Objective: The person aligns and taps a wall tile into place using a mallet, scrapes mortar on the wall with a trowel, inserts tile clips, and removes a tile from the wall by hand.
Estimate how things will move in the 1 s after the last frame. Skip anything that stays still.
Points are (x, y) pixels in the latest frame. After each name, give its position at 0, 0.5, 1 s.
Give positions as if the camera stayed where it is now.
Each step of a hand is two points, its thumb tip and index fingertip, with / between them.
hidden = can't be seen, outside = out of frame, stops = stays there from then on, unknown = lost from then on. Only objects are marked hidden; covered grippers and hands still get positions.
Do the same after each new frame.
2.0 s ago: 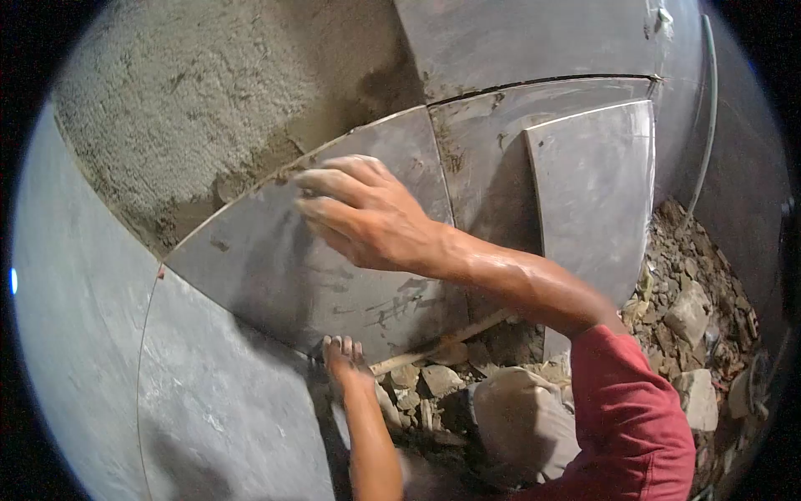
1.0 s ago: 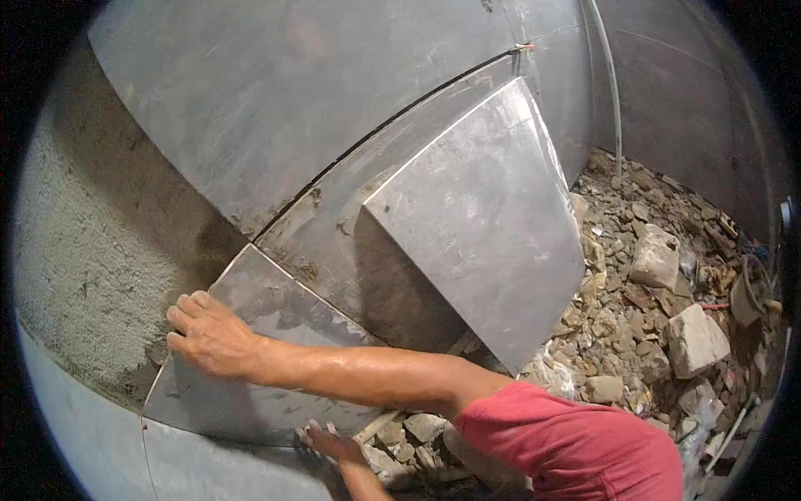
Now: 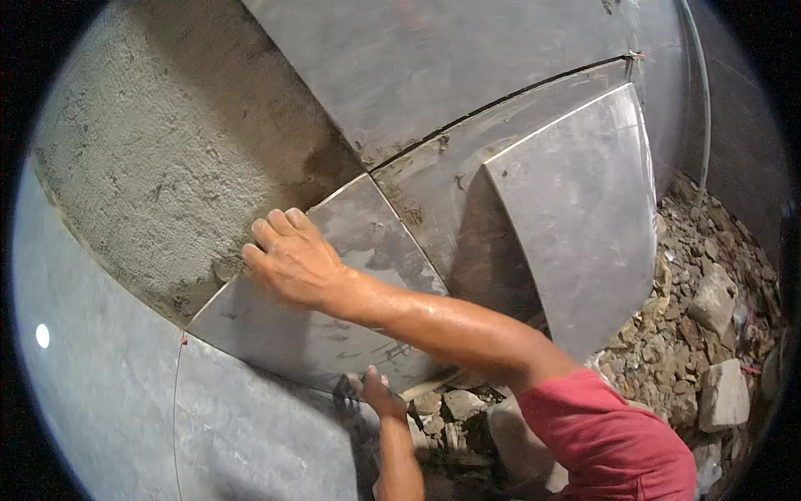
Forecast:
left hand: (370, 370)/(351, 373) (365, 371)/(351, 373) (350, 380)/(347, 375)
right hand: (260, 268)/(265, 259) (257, 274)/(264, 251) (331, 325)/(313, 316)

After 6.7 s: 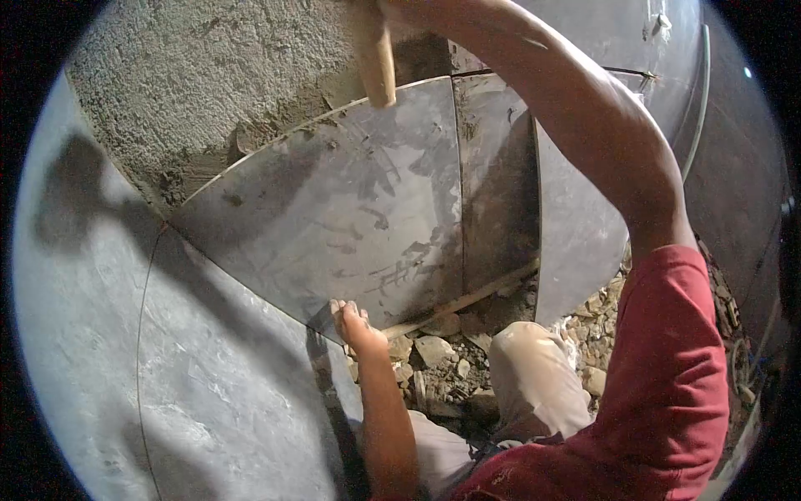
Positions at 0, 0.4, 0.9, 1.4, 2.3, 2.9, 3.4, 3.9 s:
rubber mallet with wooden handle: (374, 50) (503, 221) (384, 426) (428, 352) (459, 392) (460, 377) (461, 358) (455, 352)
left hand: (348, 305)/(333, 301) (347, 304)/(349, 302) (369, 303)/(356, 298) (368, 306)/(342, 299) (342, 307)/(336, 299) stops
right hand: outside (469, 211)/(464, 200) (397, 432)/(372, 441) (438, 365)/(425, 363) (459, 402)/(452, 399) (466, 383)/(460, 382) (469, 373)/(464, 368) (467, 374)/(456, 371)

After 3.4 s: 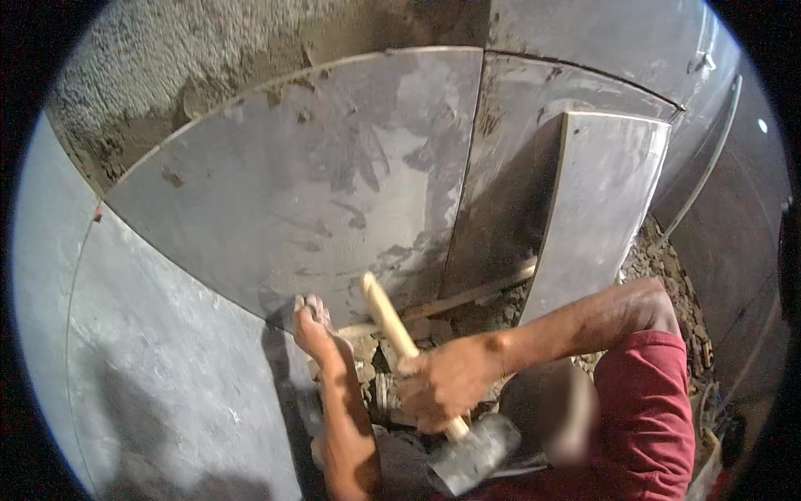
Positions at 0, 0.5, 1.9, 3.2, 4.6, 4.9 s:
rubber mallet with wooden handle: (434, 395) (429, 393) (525, 372) (441, 382) (377, 393) (419, 401)
grey mortar-smeared wall tile: (325, 194) (322, 198) (458, 177) (310, 186) (288, 213) (287, 221)
left hand: (305, 307)/(301, 296) (306, 305)/(301, 298) (495, 46)/(475, 37) (367, 259)/(326, 234) (334, 283)/(291, 265) (261, 277)/(246, 258)
right hand: (441, 413)/(437, 407) (440, 419)/(429, 414) (528, 393)/(531, 384) (444, 398)/(434, 386) (384, 402)/(363, 404) (421, 408)/(412, 406)

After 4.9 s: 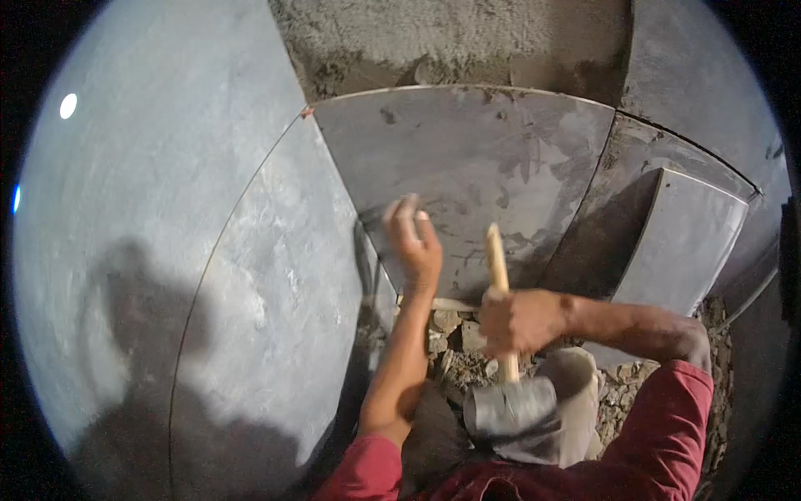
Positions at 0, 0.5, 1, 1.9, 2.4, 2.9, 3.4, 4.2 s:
rubber mallet with wooden handle: (507, 347) (524, 335) (518, 334) (522, 364) (505, 369) (536, 366) (547, 352) (538, 354)
grey mortar-smeared wall tile: (457, 182) (478, 191) (488, 185) (475, 196) (473, 195) (492, 181) (469, 170) (462, 172)
left hand: (422, 214)/(414, 197) (331, 93)/(342, 75) (331, 102)/(337, 88) (341, 110)/(335, 89) (325, 103)/(334, 87) (336, 100)/(342, 90) (350, 109)/(353, 92) (344, 112)/(338, 96)
right hand: (505, 353)/(500, 349) (527, 336)/(518, 332) (521, 337)/(514, 330) (521, 367)/(511, 355) (508, 372)/(499, 366) (536, 374)/(530, 368) (548, 358)/(542, 349) (542, 354)/(523, 343)

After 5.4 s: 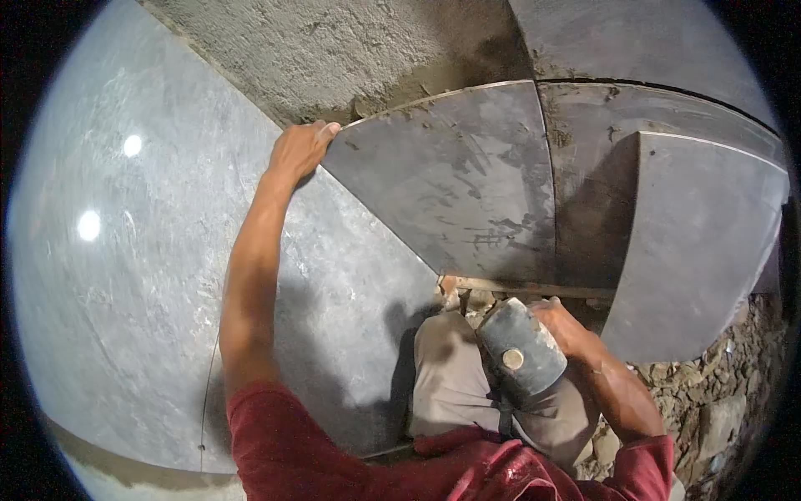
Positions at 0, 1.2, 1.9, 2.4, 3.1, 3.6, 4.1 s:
rubber mallet with wooden handle: (521, 347) (547, 283) (506, 340) (507, 374) (509, 344) (521, 345) (519, 333)
right hand: (525, 349)/(516, 327) (518, 310)/(514, 292) (504, 354)/(496, 347) (500, 379)/(493, 378) (505, 352)/(502, 347) (518, 360)/(513, 351) (516, 345)/(515, 340)

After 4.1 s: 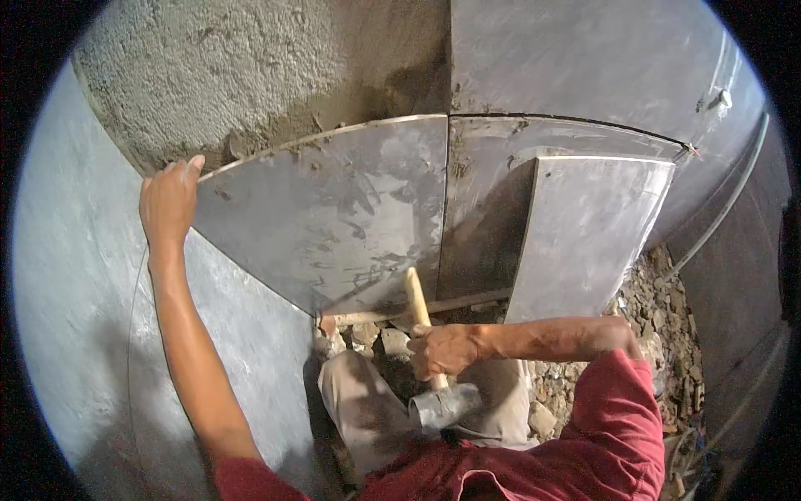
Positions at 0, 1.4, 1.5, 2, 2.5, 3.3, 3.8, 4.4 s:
rubber mallet with wooden handle: (433, 361) (575, 402) (576, 399) (610, 368) (484, 388) (442, 393) (462, 392) (472, 396)
grey mortar-smeared wall tile: (344, 219) (426, 201) (409, 195) (319, 165) (301, 177) (319, 191) (302, 176) (297, 188)
left hand: (197, 160)/(184, 178) (454, 119)/(438, 110) (427, 127)/(421, 114) (261, 153)/(222, 171) (235, 159)/(215, 205) (250, 182)/(254, 194) (243, 166)/(250, 183) (245, 170)/(255, 204)
right hand: (435, 372)/(431, 368) (559, 411)/(571, 408) (562, 406)/(570, 407) (614, 357)/(607, 351) (470, 360)/(445, 365) (417, 400)/(421, 396) (442, 390)/(447, 385) (445, 413)/(450, 408)

